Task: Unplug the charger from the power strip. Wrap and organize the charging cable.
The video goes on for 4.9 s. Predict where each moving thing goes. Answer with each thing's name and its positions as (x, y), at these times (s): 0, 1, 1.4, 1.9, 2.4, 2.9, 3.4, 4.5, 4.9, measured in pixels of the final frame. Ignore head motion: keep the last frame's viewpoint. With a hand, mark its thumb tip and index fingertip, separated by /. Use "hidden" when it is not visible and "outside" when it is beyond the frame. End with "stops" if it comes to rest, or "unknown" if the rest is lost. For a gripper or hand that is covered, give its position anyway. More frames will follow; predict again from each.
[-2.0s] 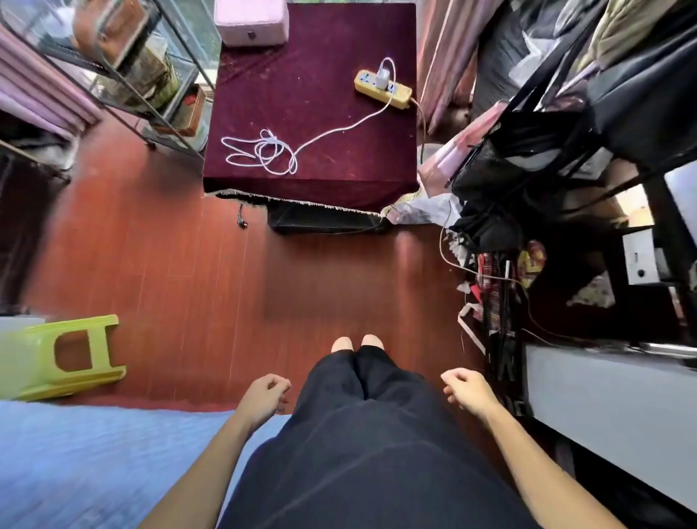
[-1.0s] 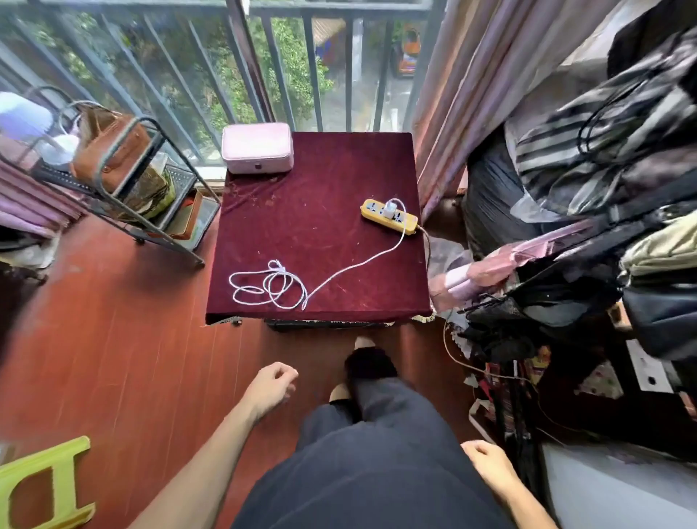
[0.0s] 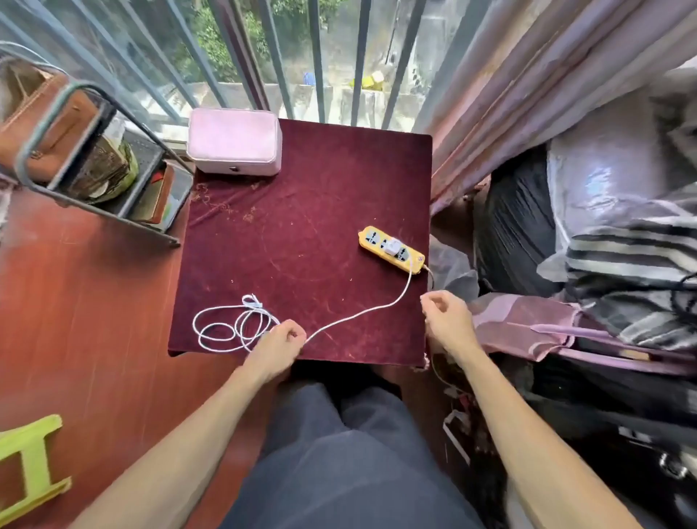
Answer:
white charger adapter: (392, 248) (388, 248) (386, 249) (386, 248) (388, 249) (384, 260) (331, 350) (306, 334) (286, 268)
white charging cable: (246, 325) (246, 325) (246, 325) (246, 325) (246, 325) (246, 325) (233, 344) (230, 339) (271, 333)
left hand: (301, 341)/(304, 348) (376, 249)/(372, 226) (378, 249)/(372, 229) (378, 248)/(372, 227) (377, 249)/(373, 227) (352, 245)/(363, 256) (326, 357)/(344, 361) (296, 333)/(317, 341) (293, 268)/(292, 273)
right hand: (424, 300)/(419, 303) (383, 251)/(396, 241) (377, 249)/(393, 240) (380, 249)/(397, 239) (380, 249)/(398, 239) (372, 274)/(389, 255) (324, 380)/(342, 338) (321, 361)/(323, 348) (332, 317)/(341, 316)

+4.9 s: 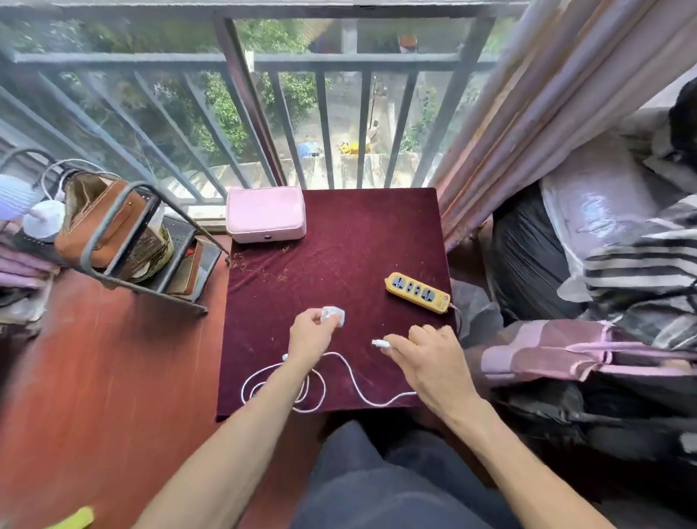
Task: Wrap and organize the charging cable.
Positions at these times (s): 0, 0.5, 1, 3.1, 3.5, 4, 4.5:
white charger adapter: (333, 316) (315, 311) (315, 317) stops
white charging cable: (316, 384) (337, 379) (305, 359) (344, 375) (340, 366) (400, 349) (416, 332)
left hand: (341, 316)/(339, 321) (324, 313)/(311, 315) (392, 332)/(411, 375) (468, 401)/(502, 352) (382, 375)/(423, 328) (539, 431)/(543, 443) (585, 443)/outside
right hand: (386, 355)/(394, 352) (387, 342)/(381, 334) (386, 409)/(367, 401) (406, 418)/(395, 405) (409, 501)/(420, 468) (482, 492)/(481, 457) (499, 378)/(477, 362)

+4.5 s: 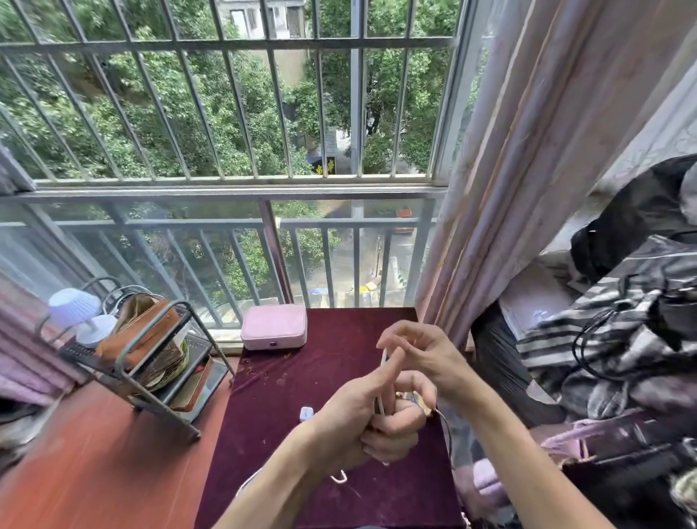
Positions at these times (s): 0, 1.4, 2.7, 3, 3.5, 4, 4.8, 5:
white charging cable: (381, 398) (367, 437) (359, 403) (338, 400) (366, 430) (376, 449) (343, 385) (347, 397)
left hand: (405, 351)/(436, 405) (417, 412)/(434, 425) (392, 363)/(406, 345) (364, 367)/(365, 346) (404, 384)/(417, 398) (407, 365)/(443, 376) (370, 354)/(381, 346) (381, 372)/(386, 360)
right hand: (382, 344)/(382, 352) (372, 397)/(388, 386) (355, 411)/(367, 450) (356, 454)/(360, 466) (383, 363)/(384, 358) (382, 340)/(373, 352) (364, 424)/(370, 440) (364, 423)/(378, 426)

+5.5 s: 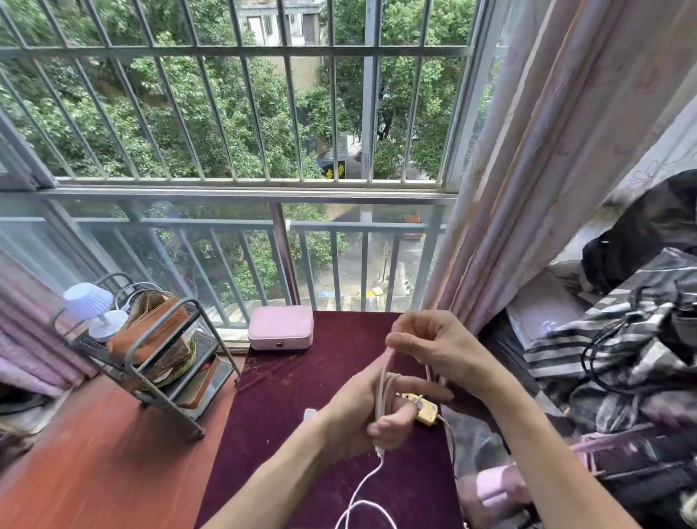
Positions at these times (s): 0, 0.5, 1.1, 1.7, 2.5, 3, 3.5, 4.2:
white charging cable: (381, 401) (384, 387) (352, 376) (389, 405) (366, 366) (357, 387) (388, 393) (373, 359)
left hand: (399, 345)/(454, 404) (415, 355)/(426, 375) (371, 353)/(386, 343) (407, 350)/(452, 421) (396, 339)/(405, 341) (386, 368)/(397, 364) (393, 345)/(441, 416) (401, 335)/(421, 326)
right hand: (383, 341)/(393, 349) (388, 354)/(384, 363) (376, 431)/(387, 454) (397, 341)/(403, 349) (371, 398)/(366, 425) (382, 421)/(393, 421) (401, 340)/(406, 346) (379, 389)/(369, 407)

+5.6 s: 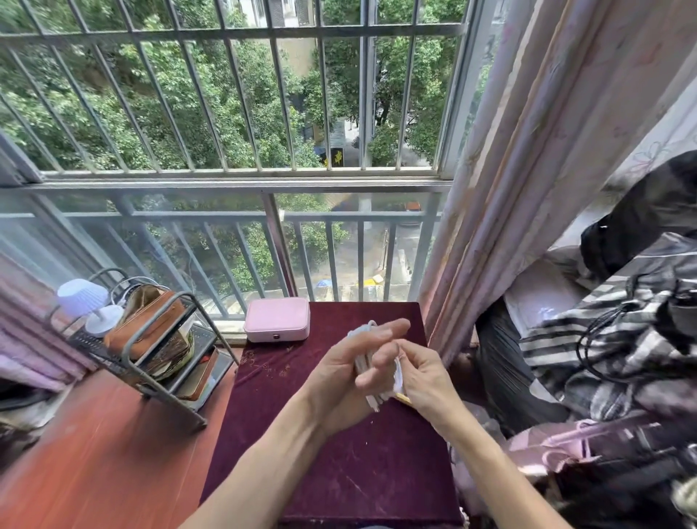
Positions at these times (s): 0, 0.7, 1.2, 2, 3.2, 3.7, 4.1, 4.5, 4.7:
white charging cable: (365, 365) (343, 346) (395, 375) (368, 349) (372, 348) (364, 347) (372, 354) (366, 327) (367, 325)
left hand: (400, 340)/(412, 335) (373, 336)/(379, 328) (406, 331)/(451, 405) (370, 302)/(385, 316) (369, 300)/(381, 296) (350, 286)/(373, 288) (361, 289)/(386, 284) (357, 283)/(388, 274) (354, 289)/(378, 289)
right hand: (387, 342)/(370, 357) (366, 415)/(392, 426) (422, 320)/(417, 332) (388, 375)/(382, 371) (401, 358)/(389, 355) (378, 355)/(383, 345) (377, 357)/(378, 350) (375, 347)/(375, 341) (374, 338)/(381, 329)

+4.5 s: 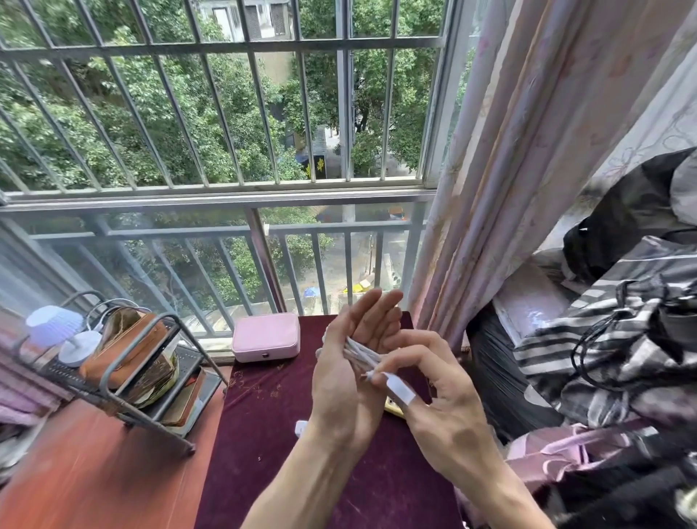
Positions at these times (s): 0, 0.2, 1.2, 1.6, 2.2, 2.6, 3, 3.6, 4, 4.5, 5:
white charging cable: (365, 358) (366, 356) (388, 371) (394, 387) (398, 380) (398, 382) (407, 379) (410, 372) (411, 357) (428, 368) (423, 365)
left hand: (353, 311)/(384, 299) (350, 316)/(375, 316) (359, 351)/(363, 328) (365, 329)/(377, 368) (388, 333)/(393, 352) (377, 334)/(370, 342) (395, 332)/(393, 344) (390, 328)/(393, 342) (400, 323)/(410, 334) (412, 326)/(416, 341) (390, 316)/(397, 334)
right hand: (375, 379)/(376, 375) (374, 370)/(381, 360) (401, 361)/(392, 350) (391, 369)/(380, 350) (410, 340)/(387, 330) (398, 357)/(393, 343) (417, 348)/(408, 330) (411, 337)/(408, 340) (417, 336)/(419, 342) (433, 334)/(432, 342) (449, 328)/(436, 330)

